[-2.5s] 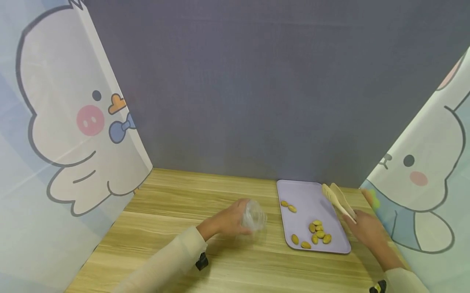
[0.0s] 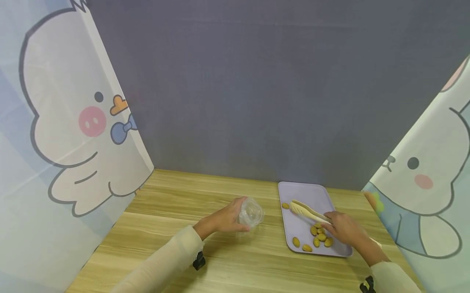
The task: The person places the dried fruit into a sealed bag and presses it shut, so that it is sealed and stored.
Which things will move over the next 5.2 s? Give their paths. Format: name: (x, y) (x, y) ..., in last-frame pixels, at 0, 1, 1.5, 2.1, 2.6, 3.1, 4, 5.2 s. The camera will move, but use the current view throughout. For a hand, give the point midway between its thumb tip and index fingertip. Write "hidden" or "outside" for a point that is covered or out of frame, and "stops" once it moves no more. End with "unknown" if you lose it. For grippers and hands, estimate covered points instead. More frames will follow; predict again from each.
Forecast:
cream kitchen tongs: (316, 216) (308, 208) (299, 208) (289, 210) (284, 211) (284, 209) (304, 205) (308, 211)
right hand: (327, 227) (318, 218) (310, 216) (298, 217) (295, 219) (296, 218) (311, 214) (316, 222)

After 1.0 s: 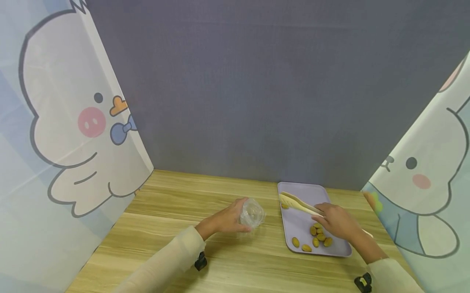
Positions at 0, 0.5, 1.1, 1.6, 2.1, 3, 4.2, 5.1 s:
cream kitchen tongs: (307, 208) (298, 208) (288, 210) (283, 211) (284, 209) (303, 205) (307, 211) (307, 212)
right hand: (317, 218) (309, 216) (298, 217) (294, 219) (295, 218) (310, 214) (316, 221) (316, 222)

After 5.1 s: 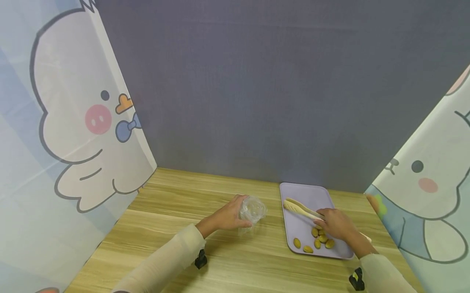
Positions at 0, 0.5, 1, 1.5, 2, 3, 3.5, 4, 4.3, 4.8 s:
cream kitchen tongs: (310, 213) (312, 212) (313, 209) (307, 206) (296, 206) (294, 207) (308, 209) (322, 215) (329, 219) (338, 229)
tan almond: (287, 207) (288, 204) (288, 200) (281, 197) (268, 199) hidden hidden hidden hidden hidden
right hand: (319, 224) (321, 222) (323, 219) (316, 217) (306, 215) (302, 215) (315, 218) (331, 226) (339, 233) (349, 241)

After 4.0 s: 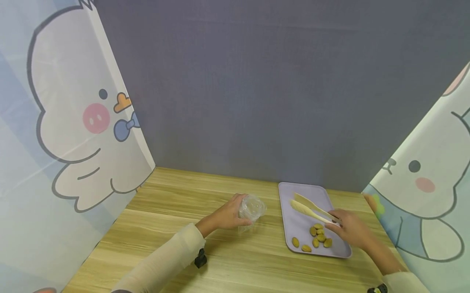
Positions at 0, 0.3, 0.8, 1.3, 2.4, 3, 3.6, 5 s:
cream kitchen tongs: (321, 214) (328, 218) (337, 228) (342, 233) (344, 232) (343, 232) (341, 227) (315, 215)
right hand: (330, 226) (337, 232) (347, 240) (353, 247) (355, 244) (355, 245) (351, 240) (323, 226)

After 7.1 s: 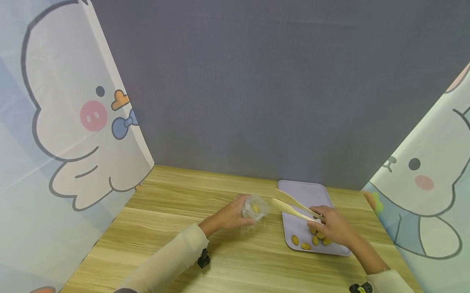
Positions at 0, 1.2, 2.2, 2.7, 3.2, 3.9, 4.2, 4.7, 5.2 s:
cream kitchen tongs: (302, 211) (320, 237) (319, 242) (319, 242) (319, 239) (316, 224) (309, 216) (296, 208) (286, 207)
tan almond: (295, 240) (295, 240) (295, 240) (295, 241) (295, 237) (291, 222) (285, 215) (271, 207) (262, 207)
right hand: (310, 221) (327, 249) (327, 256) (328, 254) (327, 251) (324, 237) (318, 228) (304, 218) (294, 216)

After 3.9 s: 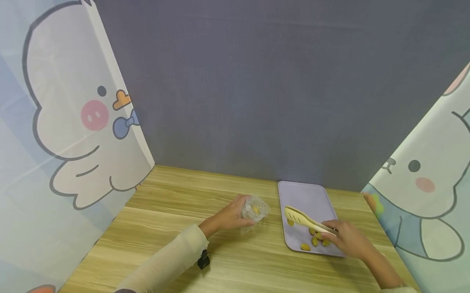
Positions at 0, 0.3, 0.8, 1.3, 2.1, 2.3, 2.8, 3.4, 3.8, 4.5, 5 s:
cream kitchen tongs: (315, 225) (308, 217) (295, 209) (286, 207) (285, 208) (289, 208) (297, 216) (310, 226) (318, 233) (324, 244) (327, 248)
tan almond: (291, 222) (285, 215) (271, 207) (262, 207) hidden hidden hidden hidden hidden hidden hidden
right hand: (323, 238) (317, 229) (303, 218) (293, 216) (293, 217) (297, 218) (307, 227) (318, 237) (326, 244) (333, 255) (337, 261)

